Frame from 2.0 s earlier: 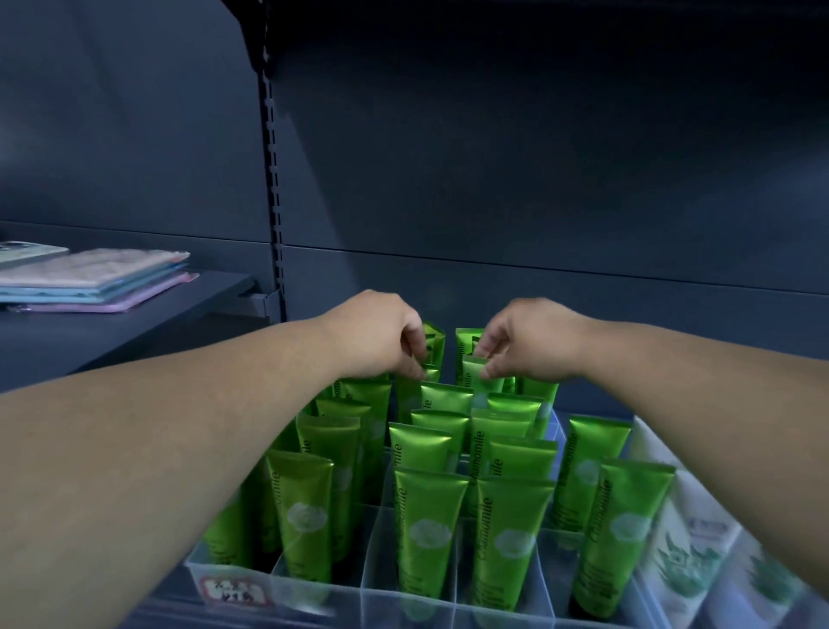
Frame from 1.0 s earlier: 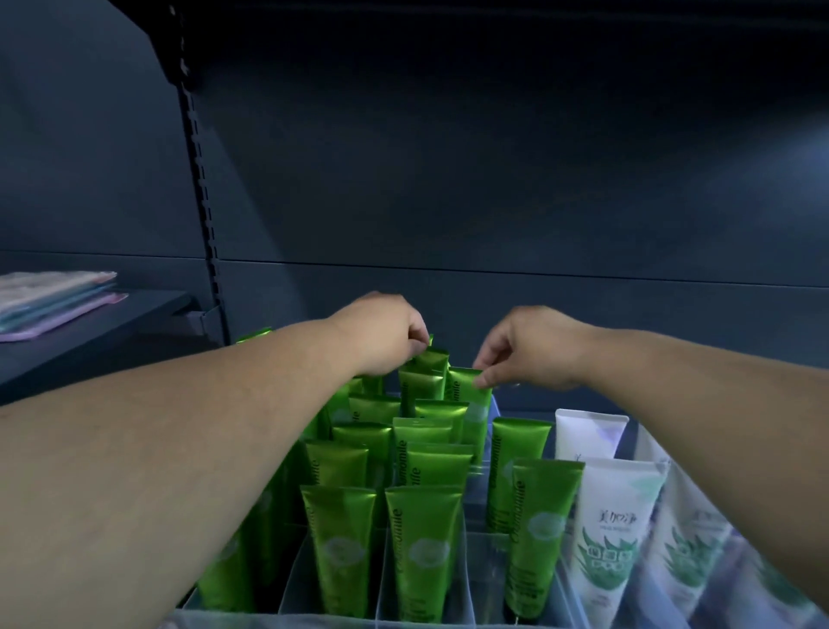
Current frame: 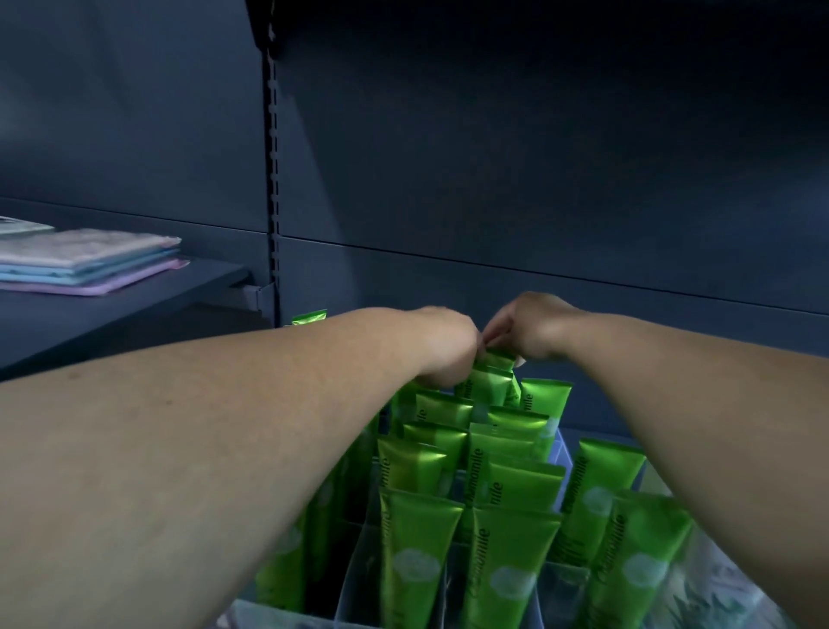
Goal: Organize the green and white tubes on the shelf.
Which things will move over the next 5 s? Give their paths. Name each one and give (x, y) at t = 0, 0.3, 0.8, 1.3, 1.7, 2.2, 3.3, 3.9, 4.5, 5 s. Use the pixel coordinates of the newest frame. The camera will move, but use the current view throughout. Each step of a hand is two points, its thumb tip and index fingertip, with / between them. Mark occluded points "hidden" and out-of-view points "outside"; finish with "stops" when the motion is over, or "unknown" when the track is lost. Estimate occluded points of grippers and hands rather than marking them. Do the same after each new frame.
green tube: (514, 393) (513, 389) (512, 395) (511, 391) (513, 378) (563, 388) (559, 373) (567, 375) (626, 307) (602, 286)
left hand: (452, 347)/(491, 345) (454, 351)/(491, 335) (445, 348)/(489, 330) (450, 347)/(492, 328) (456, 354)/(494, 336) (457, 341)/(496, 333) (560, 380)/(551, 368) (562, 376)/(557, 373) (625, 339)/(576, 293) (634, 315)/(599, 319)
right hand: (486, 344)/(474, 348) (511, 347)/(482, 352) (508, 375)/(494, 352) (509, 365)/(494, 363) (514, 352)/(510, 367) (584, 365)/(577, 372) (582, 355)/(564, 359) (601, 344)/(579, 351) (688, 258)/(672, 277) (621, 274)/(626, 256)

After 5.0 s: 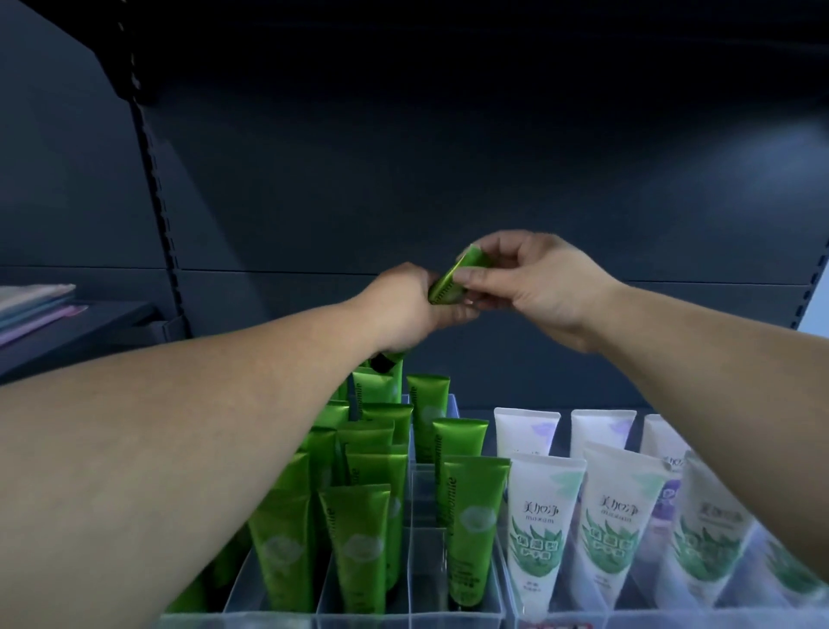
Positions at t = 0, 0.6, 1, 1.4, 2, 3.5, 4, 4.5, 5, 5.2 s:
green tube: (444, 288) (454, 357) (451, 370) (444, 372) (437, 368) hidden hidden hidden hidden hidden
left hand: (477, 308)/(448, 315) (441, 358)/(430, 355) (417, 345)/(409, 358) (426, 365)/(424, 371) (421, 347)/(418, 359) (304, 377)/(315, 373) (299, 379)/(326, 383) (322, 362)/(323, 370) (292, 339)/(302, 348) (286, 347)/(279, 358)
right hand: (453, 277)/(457, 261) (450, 332)/(459, 338) (443, 358)/(450, 357) (439, 357)/(437, 360) (441, 358)/(428, 354) (382, 360)/(373, 357) (399, 366)/(384, 383) (361, 363)/(372, 367) (330, 319)/(337, 331) (335, 331)/(344, 343)

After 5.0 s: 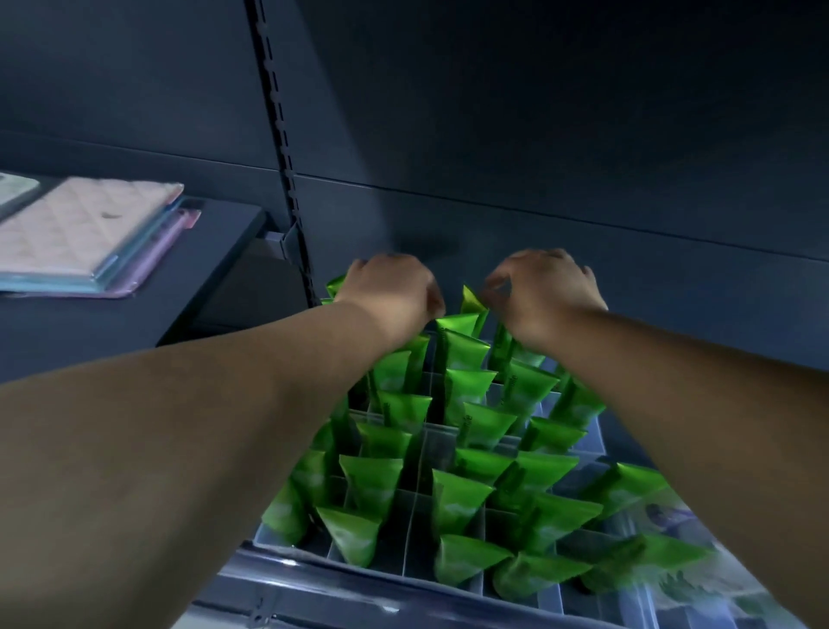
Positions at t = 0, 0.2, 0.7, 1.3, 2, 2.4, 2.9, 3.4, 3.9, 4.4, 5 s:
left hand: (436, 298)/(444, 305) (428, 305)/(425, 322) (441, 305)/(454, 305) (444, 302)/(450, 297) (338, 301)/(338, 300) (385, 350)/(390, 345) (381, 346)/(390, 339) (300, 321)/(284, 338) (330, 337)/(339, 332) (300, 336)/(333, 322) (285, 336)/(329, 316)
right hand: (482, 279)/(483, 286) (477, 283)/(481, 293) (487, 285)/(468, 285) (483, 292)/(461, 288) (426, 310)/(419, 304) (420, 334)/(397, 318) (416, 331)/(404, 325) (393, 300)/(399, 307) (415, 296)/(391, 299) (374, 276)/(380, 270) (412, 273)/(405, 285)

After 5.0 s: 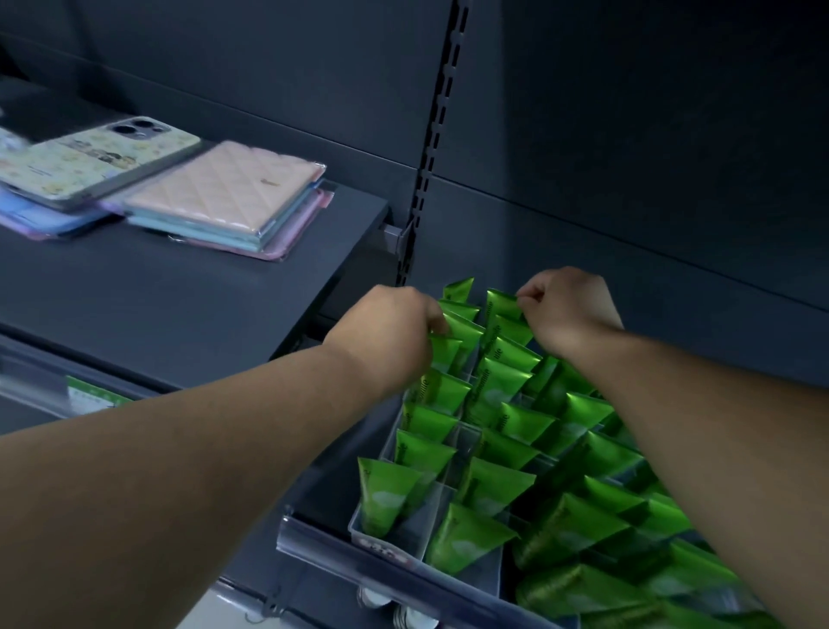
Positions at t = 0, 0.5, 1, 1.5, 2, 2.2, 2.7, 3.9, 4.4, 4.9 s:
green tube: (457, 292) (457, 292) (465, 293) (473, 300) (466, 292) stops
left hand: (409, 329)/(449, 318) (418, 288)/(441, 293) (445, 270)/(447, 275) (452, 269)/(468, 278) (437, 275)/(453, 253) (432, 266)/(446, 245) (442, 342)/(434, 328) (449, 274)/(447, 264) (458, 277)/(468, 282) (462, 279)/(468, 258)
right hand: (530, 291)/(518, 302) (549, 300)/(531, 304) (548, 298)/(536, 291) (546, 302)/(536, 302) (513, 317)/(508, 313) (496, 321)/(491, 312) (479, 326)/(472, 316) (550, 319)/(532, 303) (569, 336)/(552, 315) (610, 350)/(594, 329)

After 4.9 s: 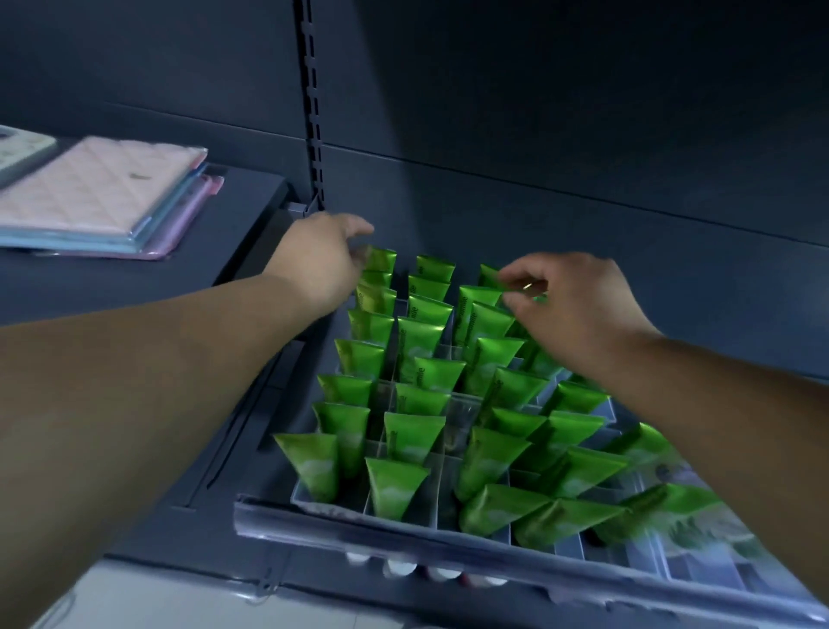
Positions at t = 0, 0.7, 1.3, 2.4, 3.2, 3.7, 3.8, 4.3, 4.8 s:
left hand: (365, 245)/(372, 223) (428, 460)/(435, 436) (418, 470)/(428, 437) (525, 499)/(536, 458) (504, 360)/(521, 356) (499, 371)/(499, 350) (501, 378)/(499, 348) (648, 536)/(608, 478) (648, 518)/(622, 478)
right hand: (507, 289)/(493, 273) (446, 354)/(433, 364) (444, 358)/(431, 349) (642, 521)/(624, 479) (609, 390)/(563, 371) (631, 383)/(608, 366) (680, 392)/(656, 377) (690, 496)/(668, 481) (691, 490)/(679, 501)

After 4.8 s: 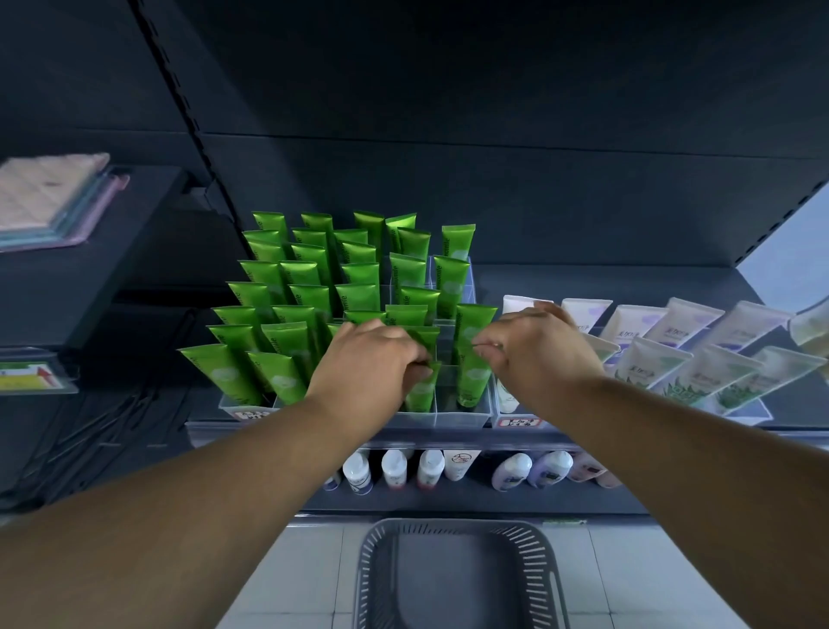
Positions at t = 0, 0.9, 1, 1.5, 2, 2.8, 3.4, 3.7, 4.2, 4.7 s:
green tube: (399, 226) (399, 226) (399, 226) (399, 226) (399, 226) (399, 226) (399, 226) (401, 222) (412, 225) (422, 224)
left hand: (438, 359)/(437, 343) (355, 301)/(359, 297) (354, 301)/(360, 297) (334, 300)/(343, 302) (340, 296)/(350, 288) (346, 210)/(353, 208) (375, 222)/(378, 223) (387, 211)/(383, 215) (406, 205)/(407, 209) (416, 203)/(422, 199)
right hand: (487, 343)/(485, 354) (424, 294)/(418, 292) (423, 293)/(418, 300) (443, 306)/(425, 307) (433, 302)/(434, 309) (449, 262)/(444, 259) (450, 263)/(447, 261) (455, 259)/(451, 257) (471, 267)/(467, 269) (467, 275)/(467, 267)

